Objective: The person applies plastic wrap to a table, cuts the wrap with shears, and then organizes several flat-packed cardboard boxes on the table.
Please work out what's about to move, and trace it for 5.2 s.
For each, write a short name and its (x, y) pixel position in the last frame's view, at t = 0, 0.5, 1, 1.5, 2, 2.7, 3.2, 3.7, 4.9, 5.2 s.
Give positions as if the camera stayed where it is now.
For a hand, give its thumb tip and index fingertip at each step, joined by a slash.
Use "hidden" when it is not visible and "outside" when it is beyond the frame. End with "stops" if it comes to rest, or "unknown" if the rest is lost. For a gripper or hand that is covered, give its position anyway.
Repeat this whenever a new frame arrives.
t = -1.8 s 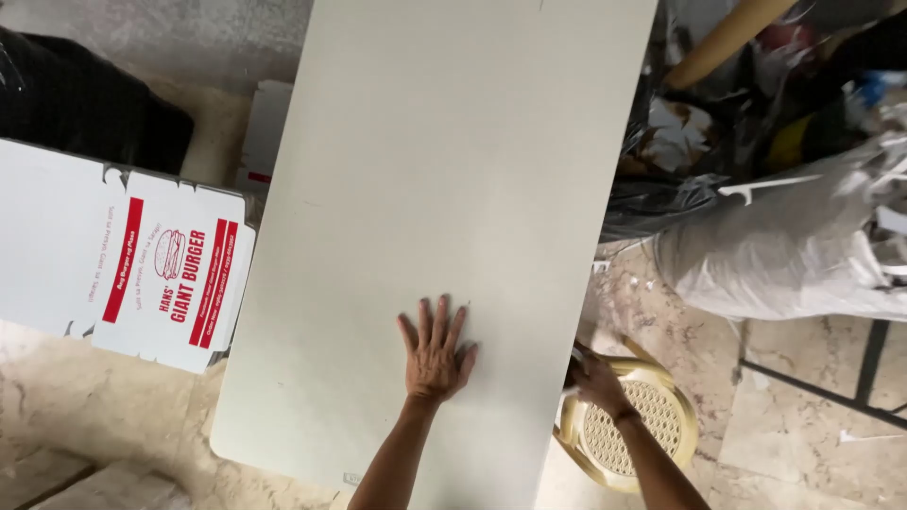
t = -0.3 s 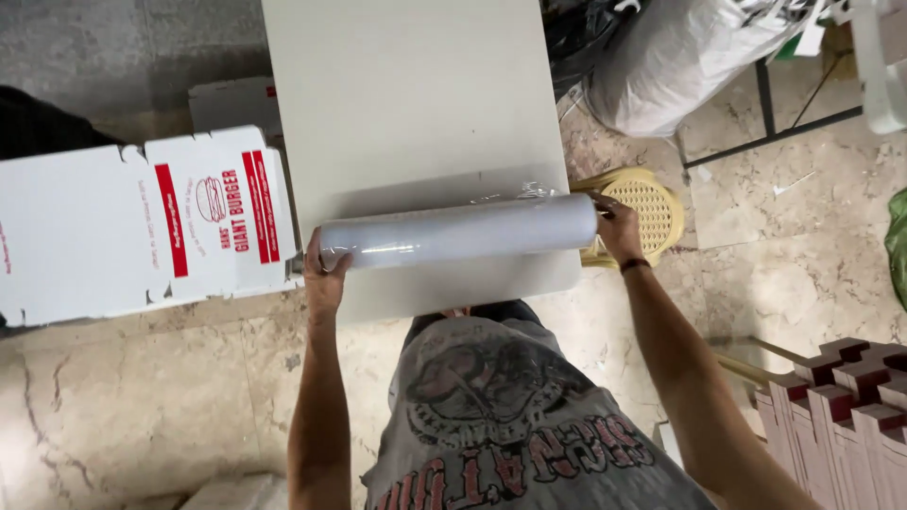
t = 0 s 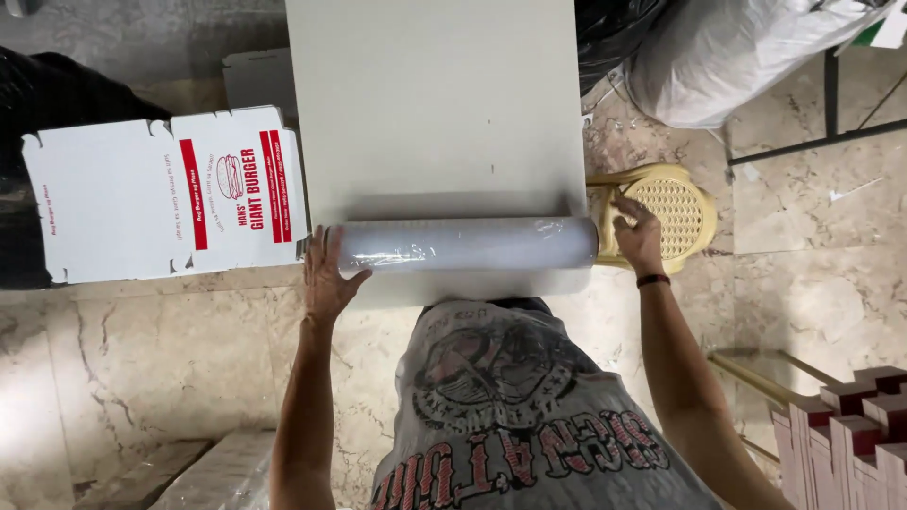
roll of clear plastic wrap: (468, 244) (464, 241) (454, 247) (459, 246) (451, 247) (446, 250) (462, 247) (456, 259) (450, 257) (453, 252)
left hand: (370, 275)/(341, 227) (451, 256)/(442, 207) (462, 247)/(457, 235) (413, 256)/(407, 242) (341, 252)/(341, 252) (300, 230)/(316, 225) (414, 195)/(410, 165) (522, 281)/(539, 258) (309, 230)/(317, 226) (356, 233)/(347, 210)
right hand: (618, 220)/(609, 201) (544, 231)/(550, 225) (557, 231)/(566, 230) (572, 225)/(585, 229) (569, 238)/(566, 237) (591, 227)/(579, 221) (562, 232)/(560, 226) (565, 252)/(563, 248) (569, 235)/(567, 231) (571, 222)/(562, 228)

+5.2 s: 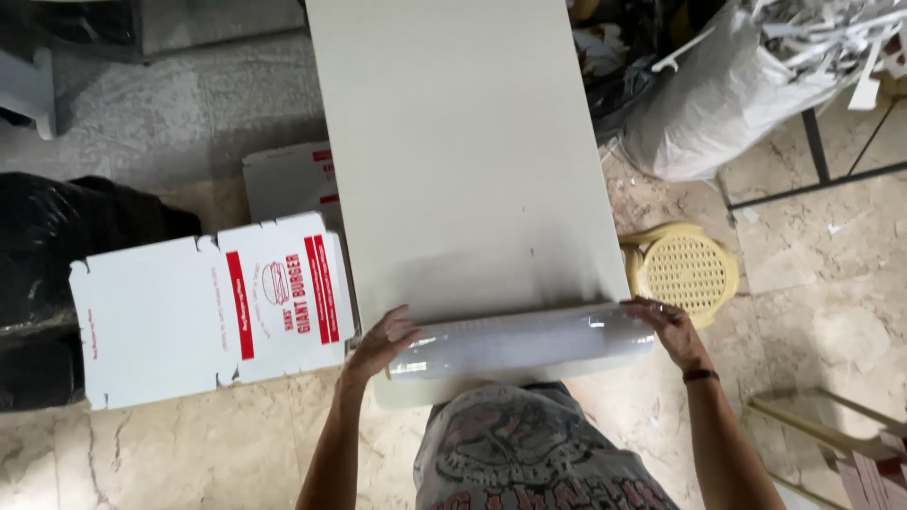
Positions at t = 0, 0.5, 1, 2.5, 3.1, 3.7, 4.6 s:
roll of clear plastic wrap: (520, 341) (520, 351) (523, 360) (536, 350) (517, 338) (523, 340) (511, 344)
left hand: (425, 334)/(407, 308) (576, 352)/(598, 316) (486, 364)/(487, 361) (428, 383)/(438, 335) (418, 351)/(419, 332) (434, 340)/(428, 329) (420, 299)/(425, 299)
right hand: (632, 302)/(621, 306) (635, 329)/(629, 329) (645, 323)/(637, 328) (635, 275)/(629, 276) (626, 256)/(611, 259) (630, 263)/(615, 265) (619, 267)/(613, 262)

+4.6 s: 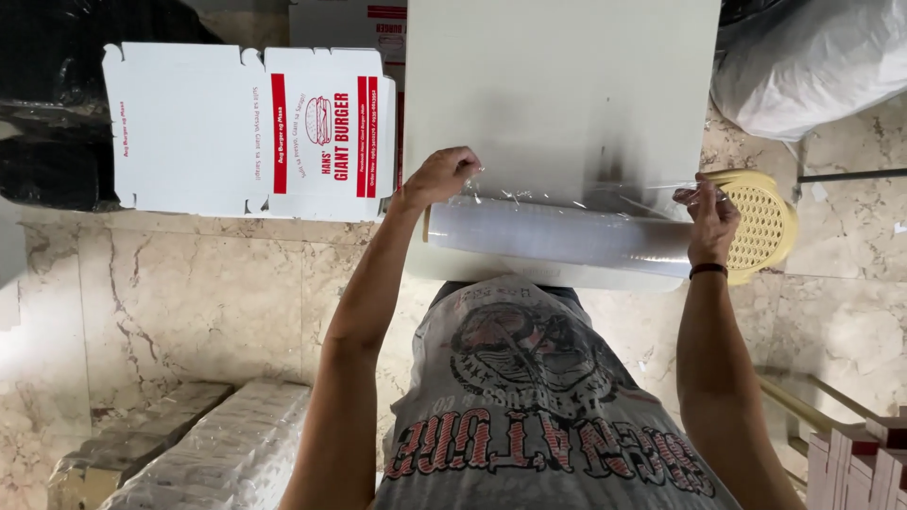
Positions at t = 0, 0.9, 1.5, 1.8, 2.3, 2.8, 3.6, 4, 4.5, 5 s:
roll of clear plastic wrap: (558, 237) (569, 244) (569, 251) (570, 252) (568, 253) (568, 258) (571, 252) (571, 254) (569, 250) (572, 231)
left hand: (475, 167)/(479, 170) (466, 182)/(469, 180) (450, 189)/(455, 191) (492, 209)/(478, 192) (460, 204)/(455, 204) (466, 212)/(458, 210) (441, 189)/(447, 185) (471, 190)/(455, 142) (476, 160)/(481, 143) (469, 200)/(465, 192)
right hand: (705, 176)/(695, 173) (731, 205)/(718, 210) (739, 226)/(728, 234) (738, 230)/(726, 229) (742, 234)/(734, 226) (737, 238)/(754, 280) (753, 256)/(747, 260) (744, 253)/(747, 261) (751, 246)/(735, 240) (710, 220)/(696, 222)

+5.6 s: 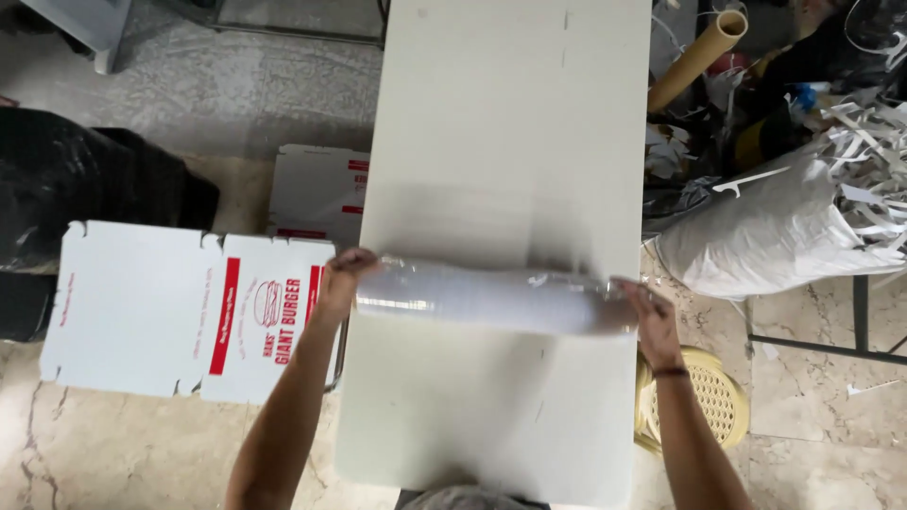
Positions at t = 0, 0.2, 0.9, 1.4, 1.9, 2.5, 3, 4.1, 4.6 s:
roll of clear plastic wrap: (495, 300) (502, 205) (516, 133) (515, 169) (503, 238) (488, 416) outside (475, 482) (478, 486)
left hand: (357, 256)/(368, 257) (392, 169)/(385, 169) (407, 85)/(401, 87) (384, 100)/(376, 103) (339, 170)/(329, 175) outside outside outside (353, 492)/(327, 462)
right hand: (630, 275)/(612, 276) (629, 177)/(627, 183) (646, 112)/(639, 124) (690, 121)/(680, 131) (752, 217)/(740, 226) outside outside outside (608, 505)/(633, 487)

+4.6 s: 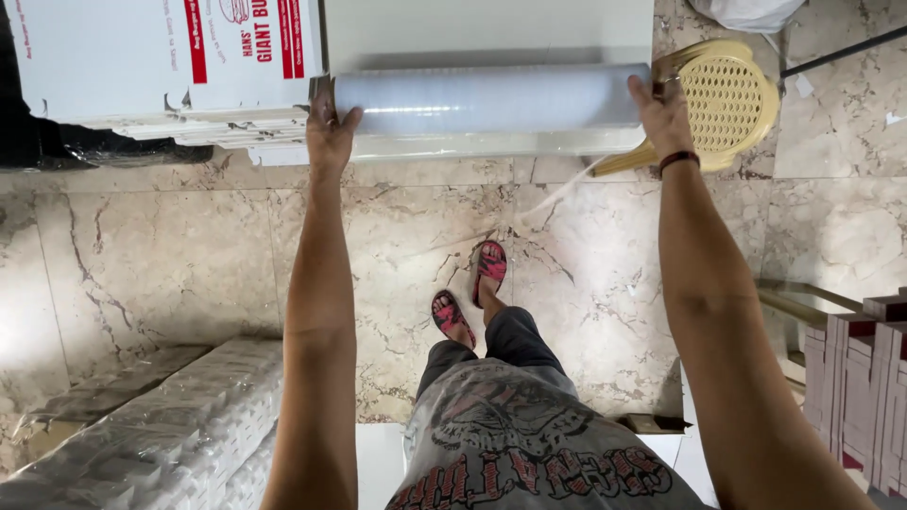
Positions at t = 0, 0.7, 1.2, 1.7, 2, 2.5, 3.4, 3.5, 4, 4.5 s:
roll of clear plastic wrap: (490, 99) (488, 120) (482, 114) (485, 107) (490, 88) (489, 19) outside outside outside outside
left hand: (362, 107)/(330, 81) (360, 129)/(334, 109) (355, 116)/(331, 89) (351, 95)/(332, 80) (348, 41)/(344, 50) outside outside outside outside outside
right hand: (630, 79)/(656, 70) (617, 86)/(638, 77) (621, 82)/(640, 73) (626, 68)/(632, 66) (622, 28)/(626, 43) outside outside outside outside outside

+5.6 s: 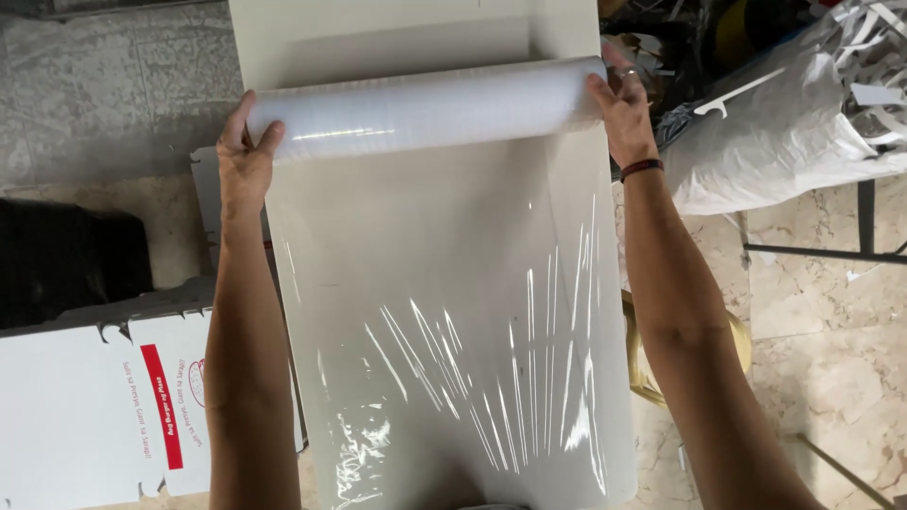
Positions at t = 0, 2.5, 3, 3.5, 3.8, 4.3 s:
roll of clear plastic wrap: (427, 109) hidden hidden hidden (448, 492) hidden
right hand: (591, 74)/(604, 46) outside unknown

